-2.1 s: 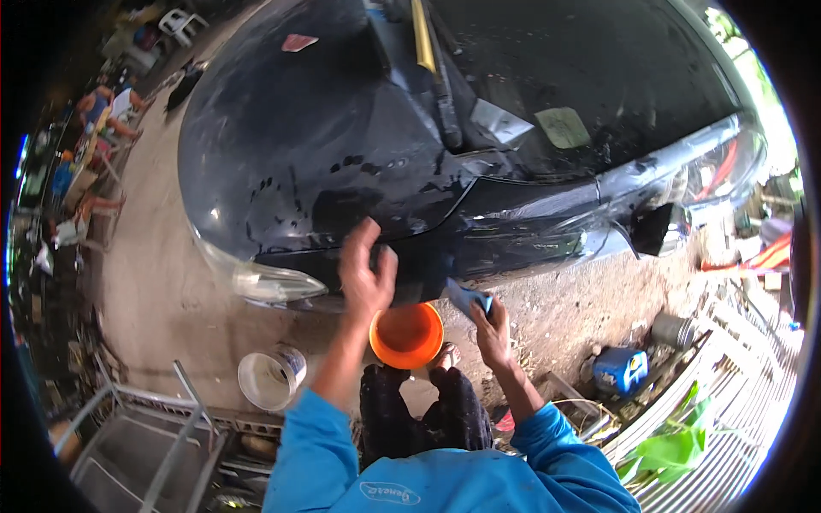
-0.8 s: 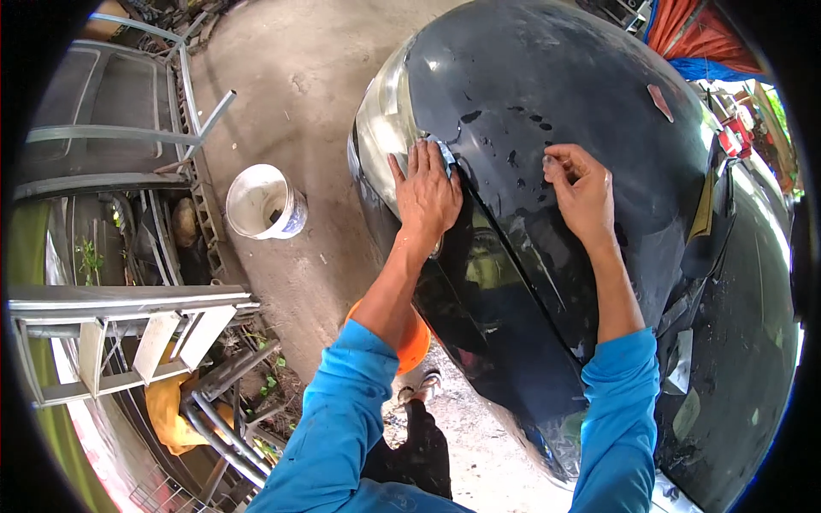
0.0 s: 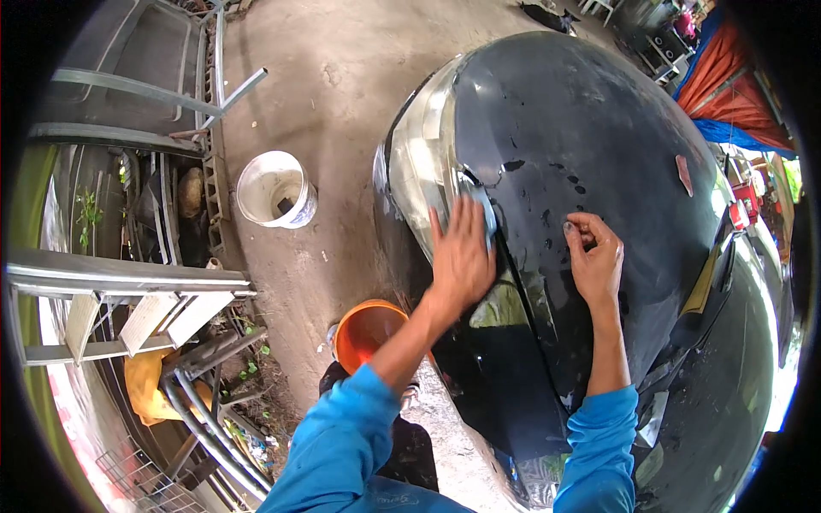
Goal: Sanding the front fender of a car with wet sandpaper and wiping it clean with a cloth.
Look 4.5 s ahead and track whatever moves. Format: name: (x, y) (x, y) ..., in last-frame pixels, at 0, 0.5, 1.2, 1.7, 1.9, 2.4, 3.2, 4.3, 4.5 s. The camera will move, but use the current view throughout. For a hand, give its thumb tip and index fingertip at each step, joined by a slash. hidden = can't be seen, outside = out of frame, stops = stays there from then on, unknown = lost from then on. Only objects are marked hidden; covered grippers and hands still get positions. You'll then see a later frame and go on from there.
blue sandpaper sheet: (485, 213) (479, 201) (497, 236) (499, 289) (501, 267) (492, 315) (493, 311) (462, 348) (475, 337)
left hand: (488, 233)/(475, 192) (488, 230)/(474, 190) (507, 274)/(488, 231) (508, 312)/(493, 273) (506, 307)/(490, 267) (495, 339)/(483, 302) (497, 336)/(485, 300) (461, 340)/(458, 304) (479, 325)/(462, 317)
right hand: (571, 223)/(573, 217) (573, 222)/(575, 216) (574, 218)/(576, 211) (578, 218)/(580, 212) (578, 215)/(580, 209) (580, 214)/(581, 208) (584, 213)/(585, 206) stops

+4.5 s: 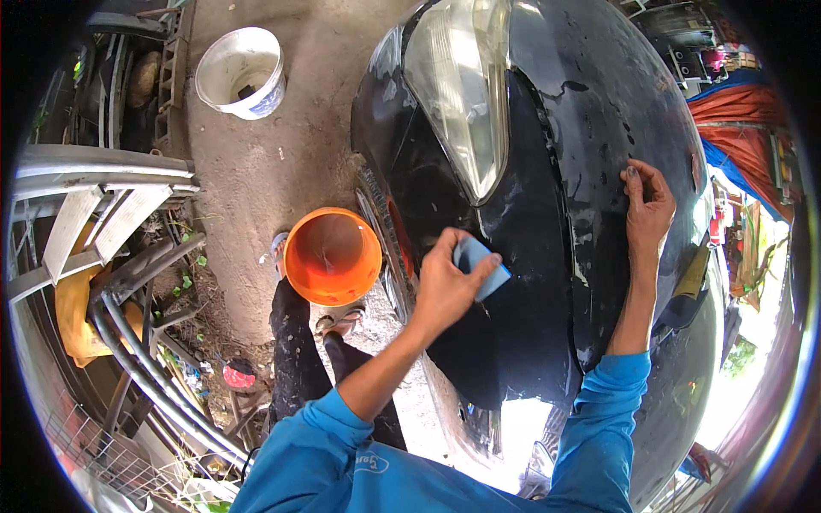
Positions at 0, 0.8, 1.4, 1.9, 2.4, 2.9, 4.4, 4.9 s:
blue sandpaper sheet: (482, 267) (473, 221) (463, 229) (472, 305) (471, 242) (511, 284) (452, 262) (423, 145)
left hand: (491, 253)/(469, 241) (483, 211)/(467, 221) (484, 227)/(469, 233) (488, 273)/(472, 275) (488, 238)/(468, 243) (493, 310)/(523, 287) (465, 285)/(457, 245) (436, 168)/(411, 128)
right hand: (630, 167)/(629, 162) (624, 167)/(623, 161) (622, 166)/(621, 159) (621, 164)/(619, 158) (615, 159)/(615, 153) (613, 156)/(613, 149) (617, 163)/(616, 158) (619, 162)/(617, 156)

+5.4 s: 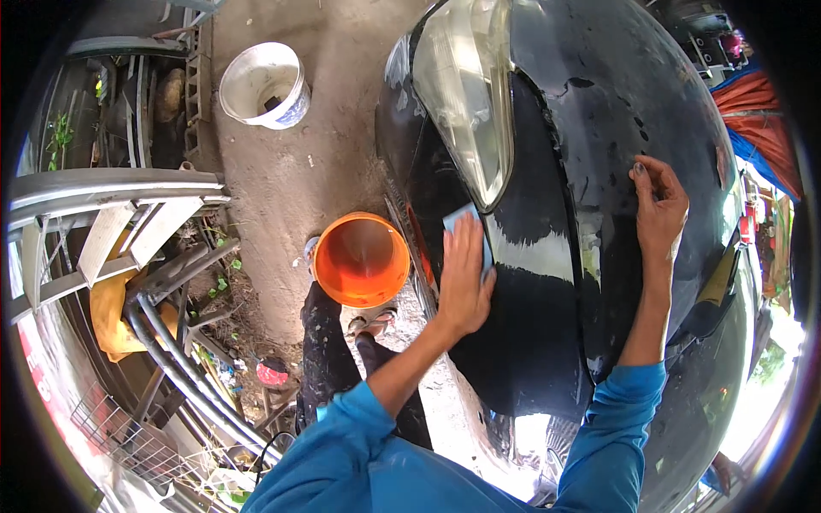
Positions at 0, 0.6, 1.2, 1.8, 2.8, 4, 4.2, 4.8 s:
blue sandpaper sheet: (467, 228) (427, 130) (448, 266) (413, 213) (373, 294) (293, 290) (303, 268) (535, 447)
yellow-green cloth: hidden hidden hidden hidden hidden (334, 268) (332, 278) (574, 440)
left hand: (480, 245)/(467, 196) (444, 159)/(423, 126) (456, 271)/(434, 236) (424, 220)/(406, 200) (379, 298)/(376, 281) (303, 290)/(302, 286) (313, 264)/(312, 262) (544, 448)/(553, 437)
right hand: (638, 164)/(638, 158) (639, 157)/(638, 150) (642, 164)/(641, 157) (645, 160)/(644, 152) (647, 163)/(647, 152) (335, 266)/(340, 267) (326, 292)/(331, 289) (552, 439)/(584, 438)

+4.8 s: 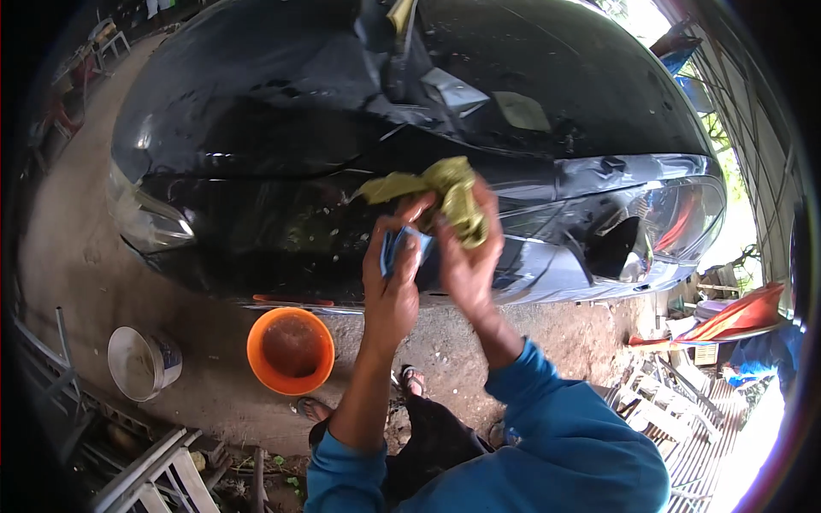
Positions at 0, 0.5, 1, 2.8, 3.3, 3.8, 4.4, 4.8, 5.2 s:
blue sandpaper sheet: (404, 250) (390, 324) (347, 384) (346, 391) (280, 413) (307, 389) (275, 336) (281, 344) (282, 295)
yellow-green cloth: (443, 195) (326, 188) (443, 233) (486, 279) (300, 361) hidden hidden hidden hidden
left hand: (400, 239)/(407, 224) (390, 314)/(391, 308) (341, 374)/(341, 372) (340, 391)/(340, 389) (273, 414)/(272, 400) (296, 382)/(297, 373) (264, 333)/(262, 337) (274, 336)/(274, 341) (274, 292)/(273, 291)
right hand: (428, 224)/(449, 181) (357, 199)/(323, 156) (468, 256)/(440, 223) (504, 282)/(489, 266) (292, 372)/(299, 349) (315, 380)/(300, 381) (337, 321)/(373, 299) (323, 338)/(356, 325) (339, 307)/(367, 292)

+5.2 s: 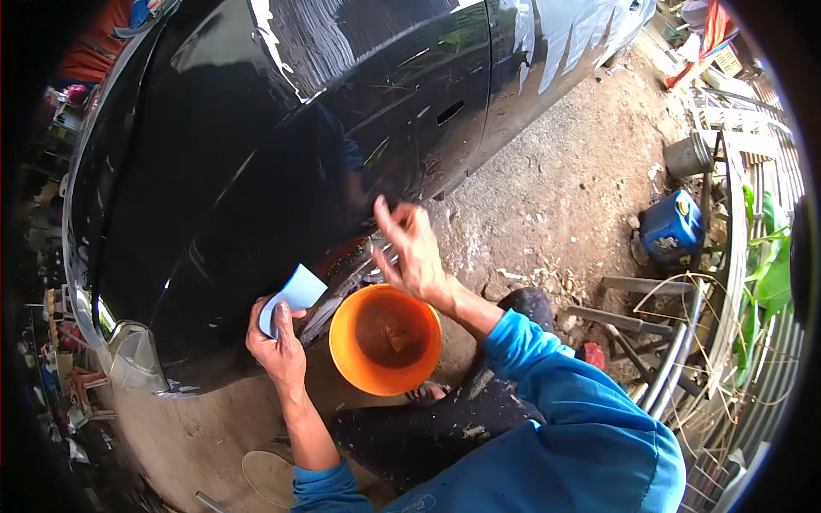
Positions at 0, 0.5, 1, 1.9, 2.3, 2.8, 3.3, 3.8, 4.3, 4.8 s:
blue sandpaper sheet: (295, 296) (397, 281) (461, 233) (424, 237) (508, 167) (279, 197) (313, 106) (354, 124) (415, 159) (402, 88)
left hand: (280, 301)/(284, 301) (383, 295)/(391, 289) (373, 323)/(380, 319) (484, 76)/(498, 28) (295, 215)/(260, 168) (224, 290)/(176, 266) (222, 287)/(178, 265) (227, 292)/(181, 270) (228, 283)/(184, 260) (229, 284)/(182, 262)
right hand: (374, 248)/(380, 199) (410, 277)/(410, 276) (462, 241)/(463, 224) (424, 247)/(424, 236) (496, 180)/(516, 153) (295, 240)/(255, 226) (320, 168)/(289, 132) (355, 183)/(336, 137) (398, 193)/(387, 153) (369, 146)/(389, 85)

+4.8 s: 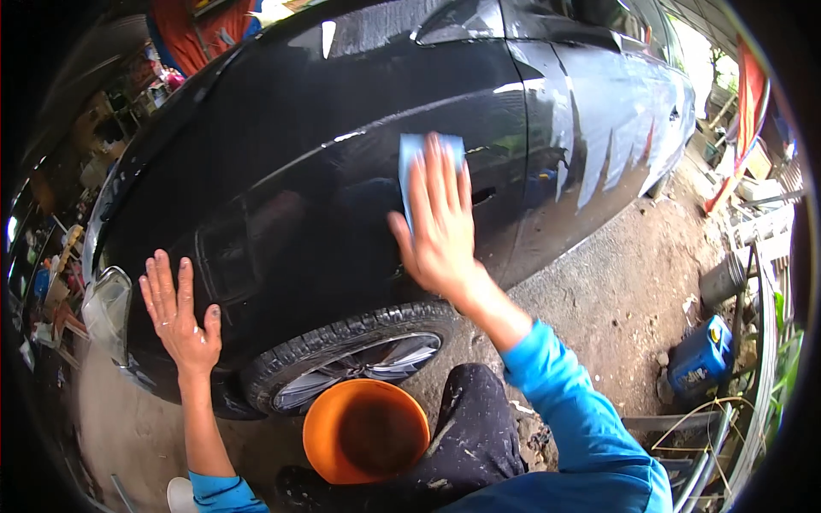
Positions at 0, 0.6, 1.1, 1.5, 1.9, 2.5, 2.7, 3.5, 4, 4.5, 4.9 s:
blue sandpaper sheet: (430, 167) (406, 176) (435, 197) (457, 147) (490, 112) (384, 209) (378, 214) (375, 220) (418, 216) (286, 311) (273, 307)
left hand: (213, 300)/(181, 255) (193, 304)/(165, 262) (205, 303)/(174, 256) unknown
right hand: (389, 221)/(416, 159) (371, 229)/(399, 172) (402, 235)/(427, 184) (425, 188)/(449, 136) (461, 142)/(485, 99) (408, 227)/(413, 170) (409, 285)/(434, 178) (375, 214)/(407, 175) (413, 251)/(416, 218) (308, 343)/(277, 310) (304, 337)/(260, 312)

